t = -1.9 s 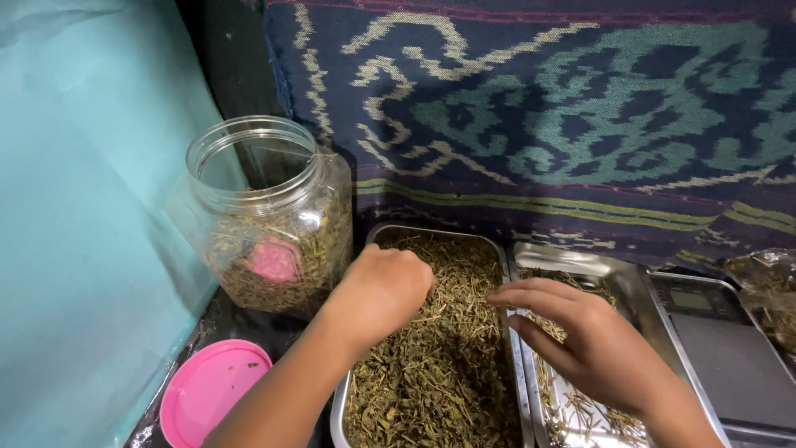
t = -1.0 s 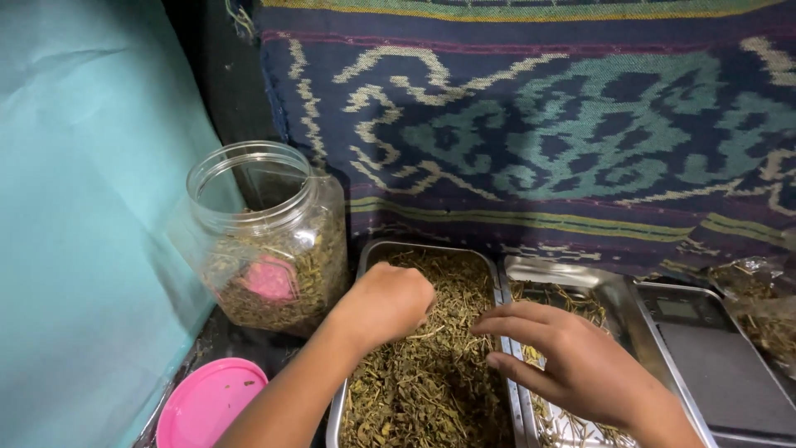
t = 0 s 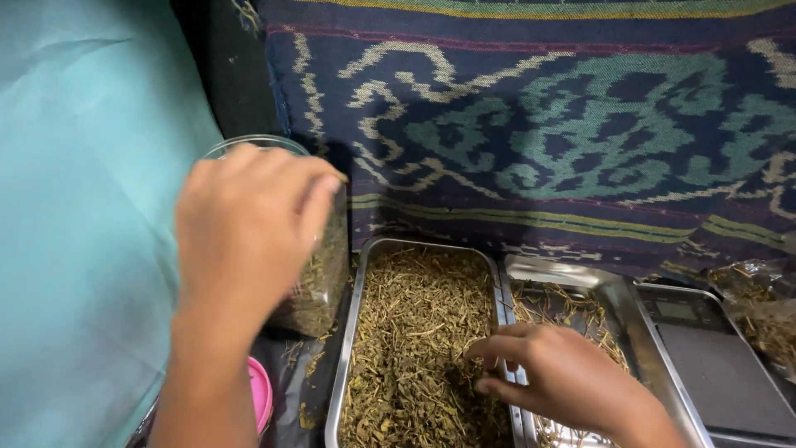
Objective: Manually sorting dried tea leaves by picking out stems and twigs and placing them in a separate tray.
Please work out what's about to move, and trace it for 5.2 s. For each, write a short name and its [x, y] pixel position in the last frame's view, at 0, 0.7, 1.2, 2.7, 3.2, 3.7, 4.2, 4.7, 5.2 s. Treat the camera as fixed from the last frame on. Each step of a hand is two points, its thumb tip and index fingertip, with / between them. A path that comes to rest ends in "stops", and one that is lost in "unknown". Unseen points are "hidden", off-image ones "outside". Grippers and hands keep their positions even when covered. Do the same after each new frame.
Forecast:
left hand: [331, 178]/[328, 178] [321, 163]/[320, 138] [421, 335]/[435, 309] [430, 332]/[431, 285] [428, 332]/[433, 288] stops
right hand: [477, 387]/[469, 359] [469, 417]/[429, 396] [478, 378]/[452, 340] [455, 375]/[433, 325] [500, 406]/[472, 411] [491, 405]/[463, 401] [469, 398]/[422, 373] [481, 432]/[446, 440] [460, 417]/[415, 392]

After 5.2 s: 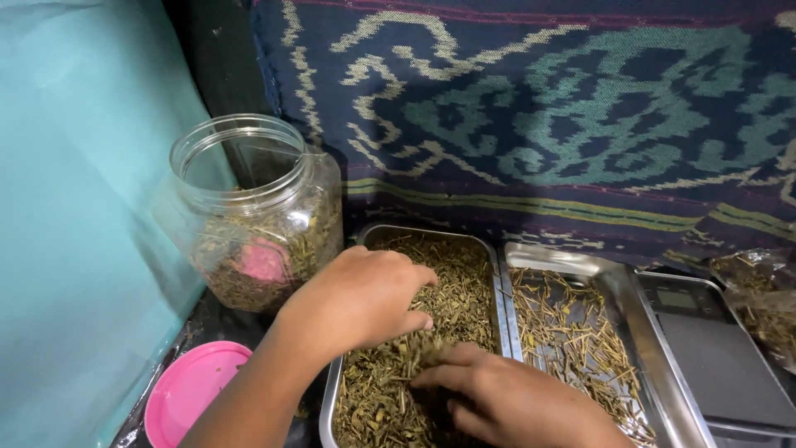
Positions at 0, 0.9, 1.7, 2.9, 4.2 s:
left hand: [430, 326]/[435, 277] [431, 327]/[435, 280] [431, 324]/[435, 280] [382, 287]/[397, 309] [422, 312]/[415, 327]
right hand: [457, 407]/[412, 383] [466, 421]/[439, 411] [484, 380]/[446, 349] [495, 326]/[474, 303] [482, 342]/[471, 310]

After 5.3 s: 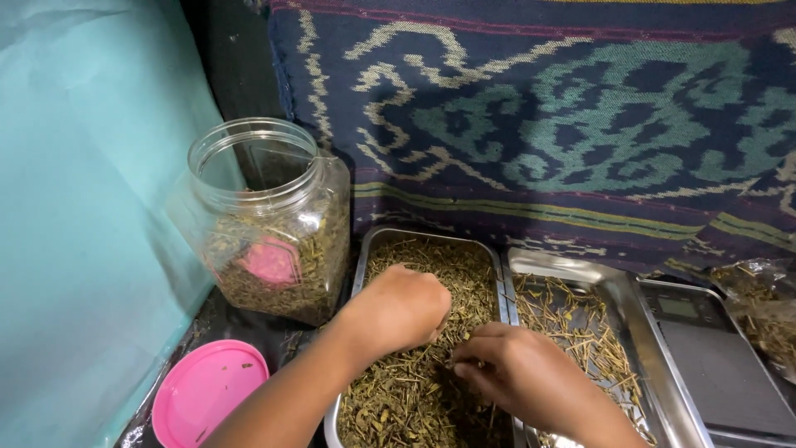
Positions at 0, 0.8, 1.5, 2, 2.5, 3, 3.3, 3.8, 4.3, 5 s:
dried tea sprig with stem: hidden [473, 329] [481, 316] [482, 318] [486, 317] [487, 320] [490, 313] [500, 305] [501, 313] [502, 322]
left hand: [433, 330]/[419, 333] [473, 353]/[425, 349] [460, 333]/[464, 313] [472, 317]/[476, 305] [482, 338]/[473, 304] [484, 326]/[470, 327] [476, 328]/[477, 326] [473, 326]/[462, 329] [496, 358]/[453, 336] [498, 321]/[469, 331]
right hand: [458, 371]/[453, 361] [473, 336]/[462, 347] [485, 326]/[473, 323] [484, 327]/[474, 324] [490, 324]/[478, 320] [494, 328]/[484, 317] [499, 325]/[489, 312] [507, 314]/[499, 305] [504, 320]/[493, 304] [503, 333]/[500, 302]

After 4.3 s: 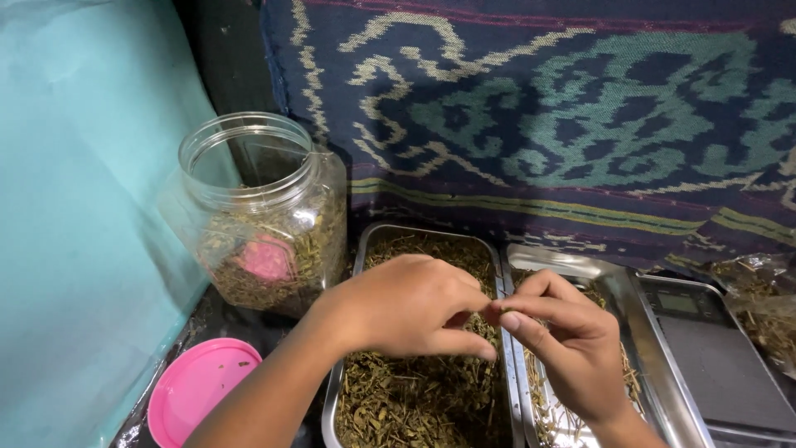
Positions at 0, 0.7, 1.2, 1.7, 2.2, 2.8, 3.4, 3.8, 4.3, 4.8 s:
left hand: [496, 357]/[452, 334] [497, 319]/[468, 329] [499, 311]/[473, 315] [440, 334]/[430, 311] [439, 321]/[431, 297] [437, 323]/[427, 306] [441, 325]/[430, 302] [442, 327]/[434, 297] stops
right hand: [503, 318]/[492, 302] [502, 331]/[500, 299] [506, 337]/[502, 291] [469, 336]/[459, 304] [444, 403]/[425, 338] [440, 378]/[434, 345] [452, 392]/[437, 358] [450, 390]/[435, 355] [446, 394]/[427, 350] [445, 378]/[433, 316]

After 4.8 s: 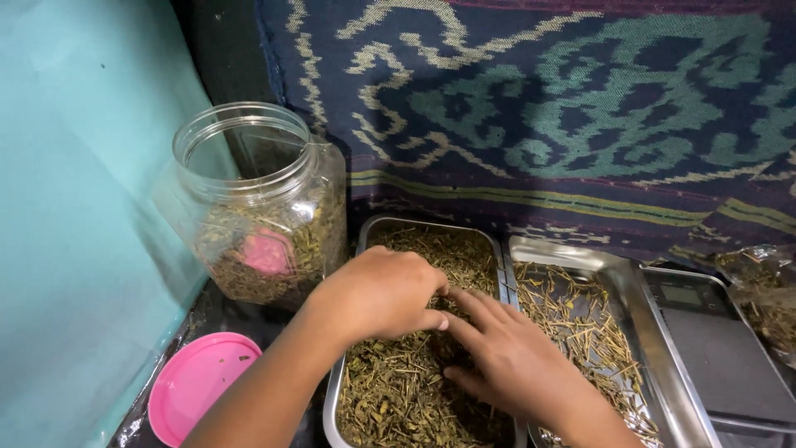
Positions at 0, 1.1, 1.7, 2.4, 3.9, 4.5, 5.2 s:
curled dried tea leaf: hidden hidden hidden hidden [446, 299] [269, 127] hidden
left hand: [448, 325]/[438, 294] [430, 323]/[437, 281] [439, 343]/[445, 297] [429, 324]/[426, 277] [445, 310]/[435, 305] [263, 141]/[257, 138] [411, 305]/[415, 251]
right hand: [447, 374]/[435, 311] [492, 352]/[483, 312] [458, 389]/[446, 351] [370, 414]/[358, 394] [455, 324]/[454, 304] [456, 329]/[457, 317] [442, 403]/[426, 341]

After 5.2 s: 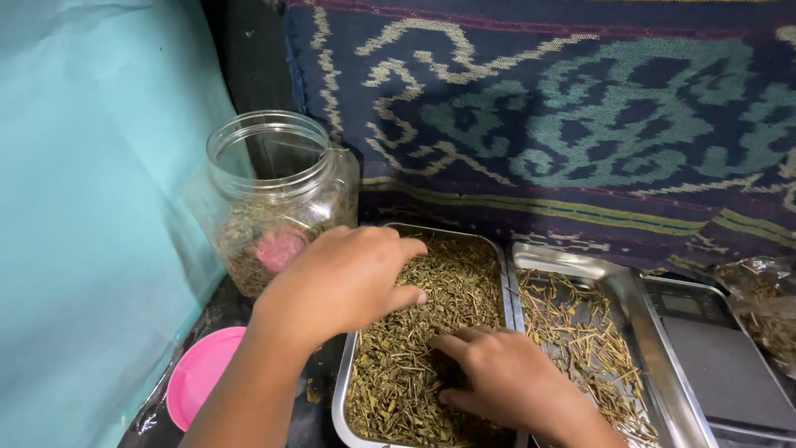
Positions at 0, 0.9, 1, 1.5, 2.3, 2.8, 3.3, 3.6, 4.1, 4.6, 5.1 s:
left hand: [418, 299]/[422, 250] [456, 329]/[448, 302] [454, 328]/[435, 315] [465, 340]/[422, 334] [453, 335]/[417, 334] [461, 338]/[413, 337] [441, 331]/[410, 338] [439, 330]/[408, 337] [439, 325]/[404, 334] [441, 326]/[410, 333] [440, 325]/[410, 332]
right hand: [446, 400]/[431, 340] [454, 346]/[452, 321] [456, 346]/[456, 319] [456, 341]/[452, 319] [449, 343]/[454, 324] [450, 342]/[459, 326] [444, 344]/[453, 323] [444, 342]/[453, 324] [449, 336]/[458, 323] stops

